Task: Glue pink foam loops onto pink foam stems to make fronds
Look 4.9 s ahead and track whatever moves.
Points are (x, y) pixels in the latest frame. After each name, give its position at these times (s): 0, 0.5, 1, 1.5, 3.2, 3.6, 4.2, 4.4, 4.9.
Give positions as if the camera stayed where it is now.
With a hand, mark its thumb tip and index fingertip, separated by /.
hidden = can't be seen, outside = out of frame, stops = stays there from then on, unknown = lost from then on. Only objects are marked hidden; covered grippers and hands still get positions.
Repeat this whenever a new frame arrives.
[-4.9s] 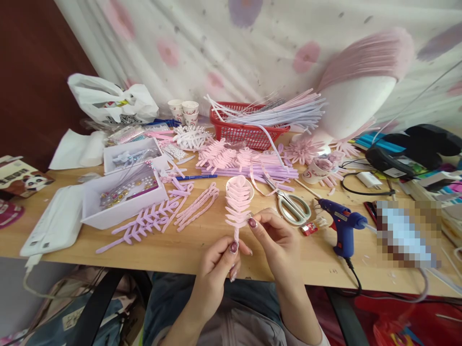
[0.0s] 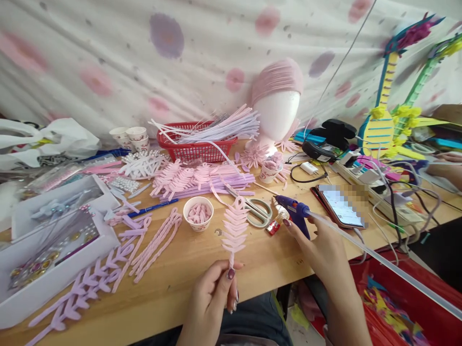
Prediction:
pale pink frond with stem: (235, 228) (228, 227) (229, 224) (230, 224) hidden hidden (170, 224) stops
blue hot glue gun: (296, 212) (313, 216) (272, 263) (269, 267) (309, 216) (303, 210) stops
left hand: (235, 264)/(242, 267) (228, 259)/(238, 274) stops
right hand: (289, 219)/(295, 209) (300, 212)/(298, 224) (280, 291)/(278, 285) (270, 291)/(279, 289) (306, 214)/(304, 226) (301, 221)/(318, 231) (247, 222)/(248, 229) (222, 206)/(215, 210) (201, 201)/(197, 205)

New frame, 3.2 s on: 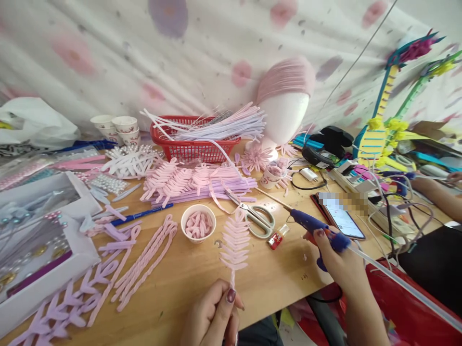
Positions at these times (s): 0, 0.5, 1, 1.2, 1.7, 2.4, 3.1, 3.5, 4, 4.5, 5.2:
pale pink frond with stem: hidden hidden (165, 240) (163, 238) (165, 238) (178, 241) (200, 250) (181, 254) (167, 258) (153, 265) (150, 266)
blue hot glue gun: (320, 233) (308, 222) stops
short bent pink loop piece: hidden hidden hidden hidden hidden (220, 281) (227, 290) (218, 291) (212, 293) (210, 297) (209, 293)
right hand: (313, 227)/(307, 238) (303, 232)/(318, 242) (257, 241)/(256, 247) (228, 220)/(219, 224) (200, 211)/(195, 215) (231, 273)/(225, 278) (233, 281)/(230, 287) (228, 284)/(225, 293) (221, 286)/(222, 298) (221, 290)/(223, 301) (221, 288)/(221, 295)

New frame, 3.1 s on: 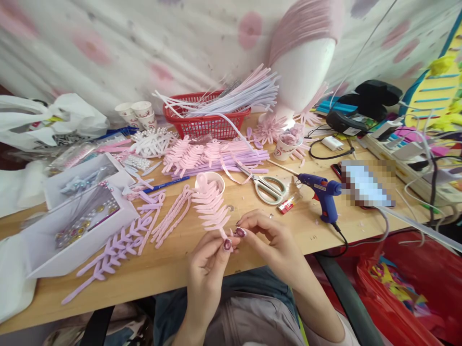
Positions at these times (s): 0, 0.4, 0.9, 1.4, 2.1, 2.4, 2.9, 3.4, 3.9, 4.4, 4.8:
pale pink frond with stem: (212, 206) (196, 208) (185, 210) (175, 214) (173, 214) (174, 214) (172, 214) (174, 213) (174, 213) (175, 213) (174, 210)
short bent pink loop piece: (235, 235) (228, 235) (222, 236) (220, 239) (220, 236) (220, 237) (218, 234) (220, 234) (218, 237) (223, 233) (238, 223)
left hand: (232, 240)/(240, 239) (221, 239)/(227, 236) (208, 239)/(218, 239) (204, 239)/(209, 233) (202, 240)/(209, 233) (203, 237)/(209, 231) (202, 237)/(205, 231) (201, 236)/(207, 233) (202, 237)/(207, 233) (204, 236)/(208, 231) (197, 234)/(209, 242)
right hand: (240, 229)/(238, 235) (235, 231)/(233, 237) (230, 232)/(231, 241) (230, 235)/(232, 242) (230, 235)/(230, 239) (231, 235)/(229, 239) (232, 226)/(231, 230) (229, 225)/(231, 233) (227, 229)/(228, 237) (236, 225)/(235, 230) (249, 218)/(248, 222)

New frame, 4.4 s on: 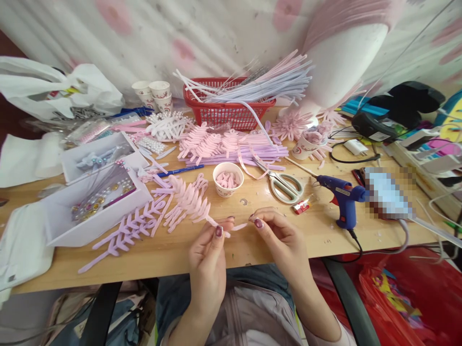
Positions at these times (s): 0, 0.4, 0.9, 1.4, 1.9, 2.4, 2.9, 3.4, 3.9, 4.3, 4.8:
pale pink frond with stem: (193, 201) (192, 197) (221, 197) (226, 198) (225, 197) (224, 198) (224, 199) (224, 199) (223, 198) (224, 199) (220, 200)
short bent pink loop piece: (240, 226) (255, 218) (235, 221) (228, 221) (227, 220) (226, 221) (226, 221) (226, 221) (225, 221) (226, 221) (222, 221)
left hand: (222, 227)/(226, 223) (215, 225)/(226, 234) (228, 230)/(237, 246) (230, 231)/(237, 250) (229, 231)/(236, 250) stops
right hand: (255, 220)/(251, 225) (268, 214)/(266, 219) (247, 211)/(246, 217) (244, 212)/(242, 218) (242, 211)/(241, 217) (243, 210)/(238, 211) (238, 210)/(235, 215) (236, 217)/(233, 214) (236, 218)/(233, 219) (235, 218)/(234, 221) (247, 211)/(247, 217)

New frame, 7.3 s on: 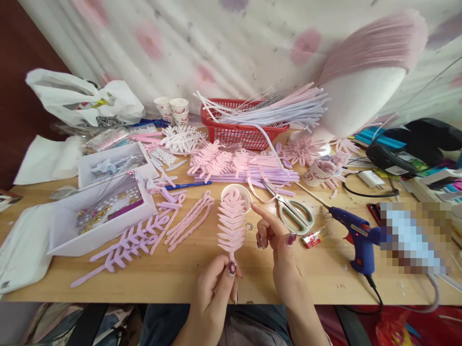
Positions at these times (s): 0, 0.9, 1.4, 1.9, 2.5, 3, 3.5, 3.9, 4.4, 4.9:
pale pink frond with stem: (232, 224) (230, 224) (228, 224) (229, 223) (210, 219) (213, 217) (225, 215) (228, 214) stops
blue hot glue gun: (360, 235) (360, 235) (360, 235) (360, 235) (360, 235) (349, 253) (327, 286) (294, 289) (289, 284) (289, 287)
short bent pink loop piece: (232, 249) (230, 249) (229, 248) (229, 248) (217, 243) (219, 241) (226, 238) stops
left hand: (233, 261)/(240, 283) (231, 260)/(239, 284) (232, 259)/(237, 283) (230, 259)/(237, 283) (223, 255)/(231, 266) (227, 254)/(236, 268) (225, 259)/(236, 283) (227, 257)/(237, 281) (229, 258)/(235, 286) (228, 257)/(236, 286)
right hand: (288, 231)/(249, 207) (287, 231)/(251, 218) (285, 239)/(249, 229) (285, 245)/(250, 236) (356, 264)/(367, 296) unknown

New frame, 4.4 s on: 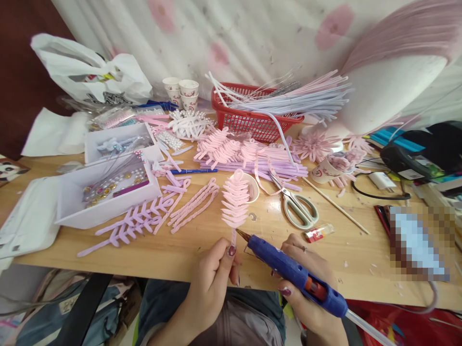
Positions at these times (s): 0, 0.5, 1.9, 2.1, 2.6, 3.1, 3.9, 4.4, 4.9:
pale pink frond with stem: (235, 202) (235, 202) (198, 195) (201, 195) (205, 196) (204, 196) (203, 197) (177, 192) (227, 203)
blue hot glue gun: (295, 273) (295, 276) (371, 237) stops
short bent pink loop piece: (234, 225) (234, 226) (201, 216) (203, 216) (206, 217) (205, 216) (204, 216) (190, 215) (226, 217)
short bent pink loop piece: hidden hidden hidden hidden hidden hidden (251, 184) (247, 221) (242, 259)
left hand: (232, 244)/(236, 271) (232, 243)/(237, 271) (201, 233)/(211, 254) (200, 235)/(211, 253) (202, 238)/(214, 257) (203, 237)/(213, 253) (204, 237)/(212, 252) (204, 235)/(212, 250) (232, 241)/(230, 260)

